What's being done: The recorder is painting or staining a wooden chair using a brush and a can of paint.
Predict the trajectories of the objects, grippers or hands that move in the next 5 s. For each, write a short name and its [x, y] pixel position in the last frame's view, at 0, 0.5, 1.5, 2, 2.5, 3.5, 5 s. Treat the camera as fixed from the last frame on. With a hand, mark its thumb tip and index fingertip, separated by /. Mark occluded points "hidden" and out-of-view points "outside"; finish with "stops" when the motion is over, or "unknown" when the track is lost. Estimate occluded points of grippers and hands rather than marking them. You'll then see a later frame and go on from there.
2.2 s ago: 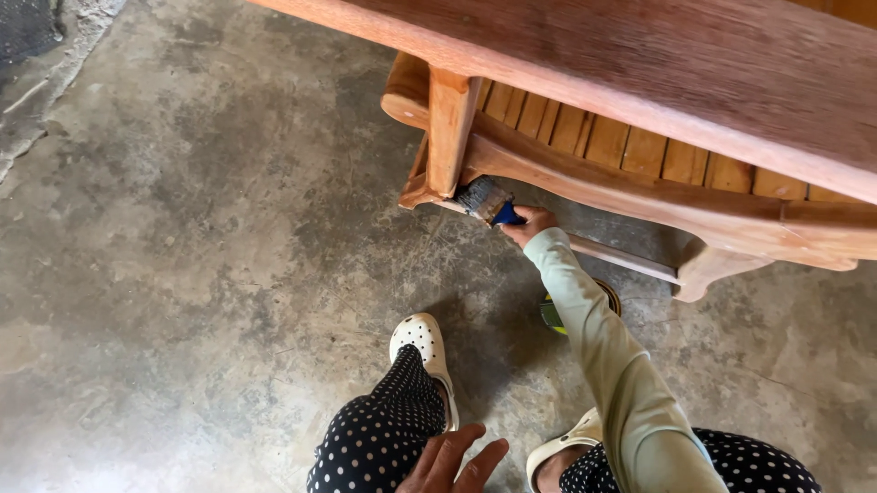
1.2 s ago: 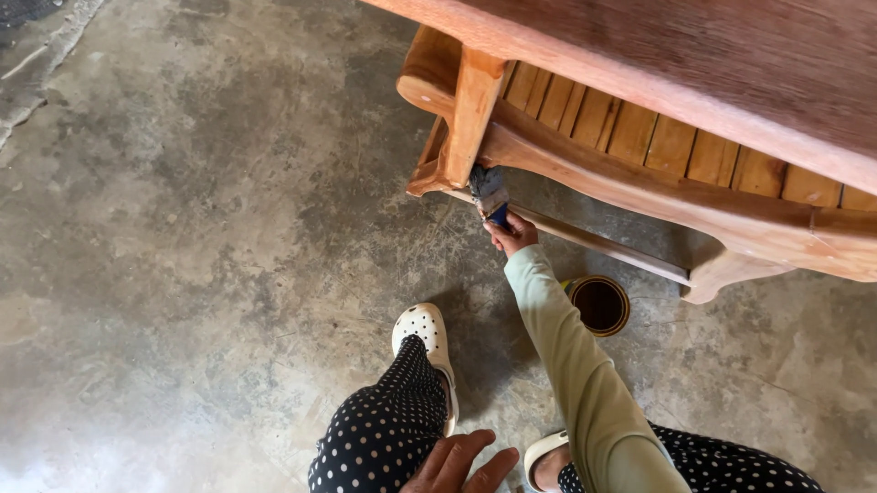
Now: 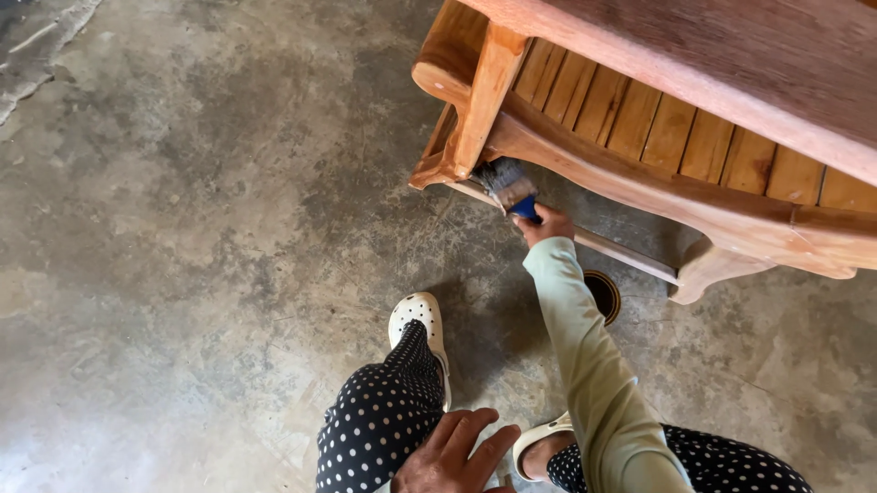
paintbrush with blue handle: [517, 197] [491, 205] [492, 225] [479, 218] [478, 218] [503, 223] [484, 276]
left hand: [504, 460]/[509, 428] [501, 457]/[508, 430] [508, 475]/[508, 432] [503, 464]/[507, 434] [502, 461]/[508, 430] [508, 463]/[511, 438] outside/[523, 452]
right hand: [514, 219]/[524, 210] [494, 223]/[498, 221] [486, 244]/[495, 236] [475, 237]/[476, 230] [474, 236]/[476, 226] [496, 238]/[496, 233] [484, 298]/[481, 297]

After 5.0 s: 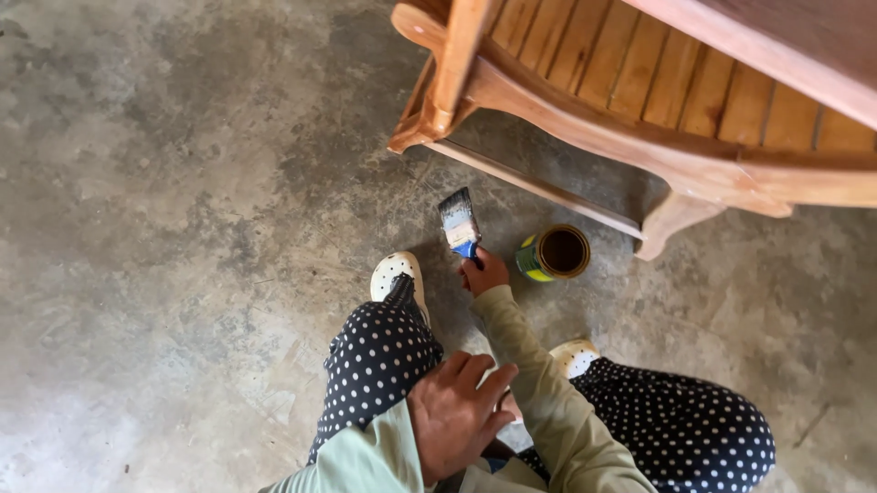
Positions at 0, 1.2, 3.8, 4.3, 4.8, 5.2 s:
paintbrush with blue handle: [463, 238] [603, 336] [404, 192] [409, 189] [412, 225] [446, 211]
left hand: [513, 423]/[512, 370] [579, 391]/[577, 365] [403, 218]/[401, 211] [401, 223]/[399, 213] [399, 261]/[397, 248] [430, 261]/[433, 243]
right hand: [464, 260]/[461, 260] [587, 362]/[586, 337] unknown

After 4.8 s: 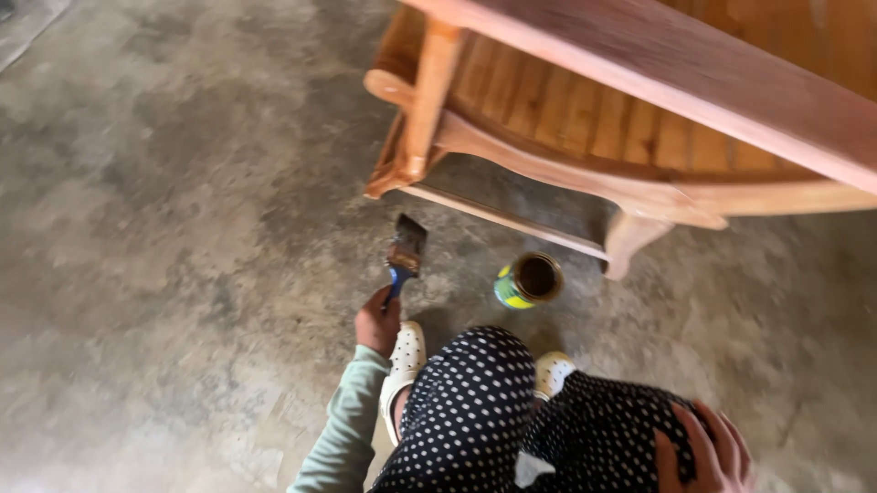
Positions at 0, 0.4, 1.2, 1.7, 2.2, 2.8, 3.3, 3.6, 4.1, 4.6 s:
paintbrush with blue handle: [403, 263] [435, 247] [603, 272] [552, 251] [545, 259] [550, 273] [597, 313] [631, 345] [737, 361] [612, 296]
left hand: [394, 298]/[391, 286] [425, 295]/[426, 278] [580, 311]/[581, 290] [523, 275]/[526, 257] [519, 278]/[521, 276] [525, 294]/[525, 290] [569, 358]/[572, 332] [602, 403]/[611, 362] [503, 409]/[517, 367] [394, 355]/[394, 318]
right hand: [665, 437]/[684, 415] [677, 435]/[707, 409] [541, 459]/[545, 425] [549, 454]/[553, 415] [543, 452]/[547, 413] [535, 456]/[543, 422] [605, 394]/[602, 362] [595, 384]/[583, 356] [708, 414]/[690, 379] [631, 330]/[635, 309]

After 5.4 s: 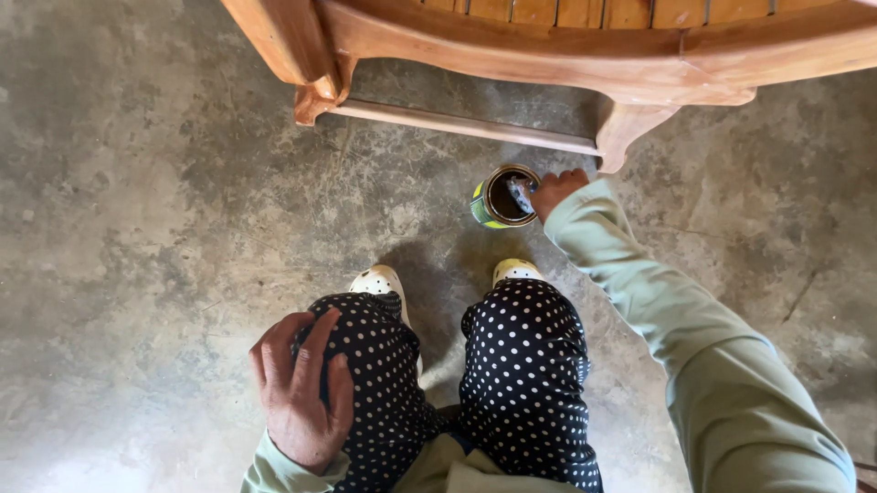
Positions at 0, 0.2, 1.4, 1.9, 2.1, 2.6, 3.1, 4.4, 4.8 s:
paintbrush with blue handle: [525, 197] [513, 193] [481, 203] [481, 201] [479, 201] [479, 200] [492, 206] [509, 215] [512, 226]
left hand: [336, 358]/[328, 311] [347, 350]/[342, 304] [348, 360]/[338, 308] [347, 361]/[336, 308] [349, 360]/[337, 307] [348, 360]/[336, 309] [350, 367]/[338, 314] [345, 372]/[331, 322] [354, 372]/[347, 328]
right hand: [537, 197]/[547, 196] [524, 193]/[529, 187] [489, 204]/[492, 204] [495, 220]/[498, 218] [492, 215]/[494, 211] [496, 213]/[497, 206] [510, 213]/[509, 205] [535, 243]/[533, 220] [534, 251]/[533, 229]

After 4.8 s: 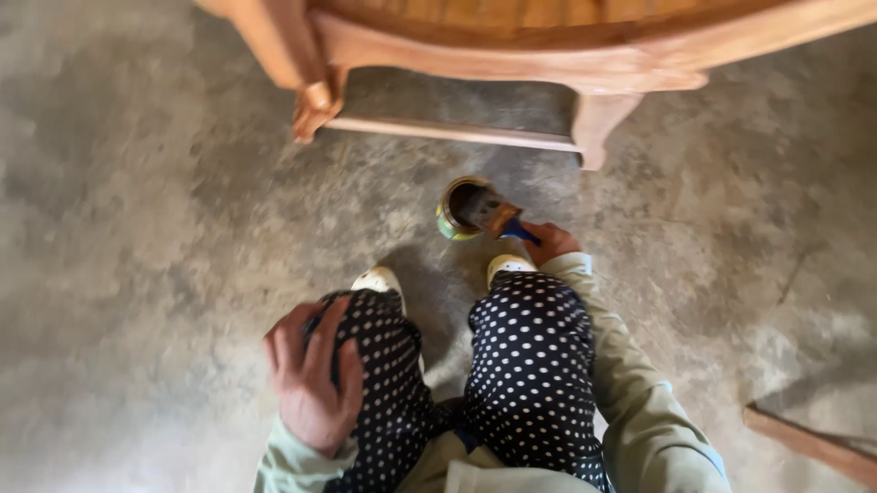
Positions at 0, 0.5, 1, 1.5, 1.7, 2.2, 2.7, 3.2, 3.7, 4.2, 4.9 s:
paintbrush with blue handle: [502, 220] [498, 223] [594, 178] [593, 155] [590, 152] [597, 141] [563, 170] [578, 157] [576, 149] [579, 164] [582, 201]
left hand: [354, 342]/[345, 300] [360, 344]/[354, 305] [351, 329]/[345, 299] [344, 328]/[338, 295] [348, 326]/[340, 292] [351, 328]/[345, 295] [357, 326]/[352, 291] [357, 328]/[352, 294] [363, 327]/[352, 296] [353, 332]/[342, 302] [348, 338]/[337, 308]
right hand: [524, 243]/[521, 222] [515, 250]/[520, 232] [589, 210]/[592, 199] [586, 185]/[585, 177] [583, 182]/[582, 173] [591, 171]/[594, 162] [561, 197]/[563, 190] [575, 185]/[584, 176] [573, 176]/[582, 167] [575, 187]/[586, 177] [583, 220]/[590, 216]

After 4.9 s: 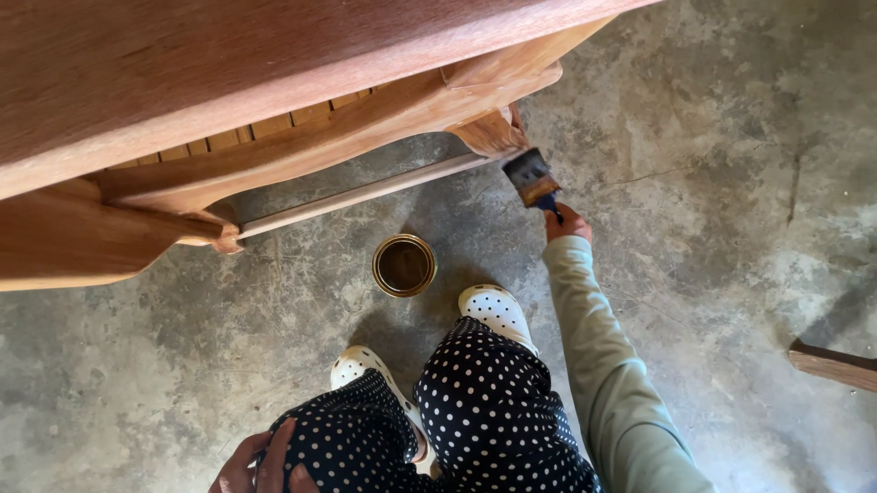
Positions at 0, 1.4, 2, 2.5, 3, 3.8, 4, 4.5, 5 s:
paintbrush with blue handle: [539, 190] [523, 169] [538, 175] [520, 160] [505, 140] [509, 147] [500, 139] [513, 157] [486, 129]
left hand: [300, 458]/[287, 427] [303, 449]/[287, 417] [296, 456]/[281, 424] [296, 455]/[278, 421] [293, 453]/[277, 420] [286, 462]/[269, 428] [287, 459]/[270, 425] [283, 463]/[264, 430] [276, 469]/[257, 435]
right hand: [546, 211]/[553, 202] [530, 192]/[539, 183] [543, 198]/[548, 193] [533, 185]/[540, 172] [520, 181]/[519, 166] [522, 183]/[521, 171] [515, 177]/[516, 161] [527, 191]/[529, 173] [506, 180]/[509, 157]

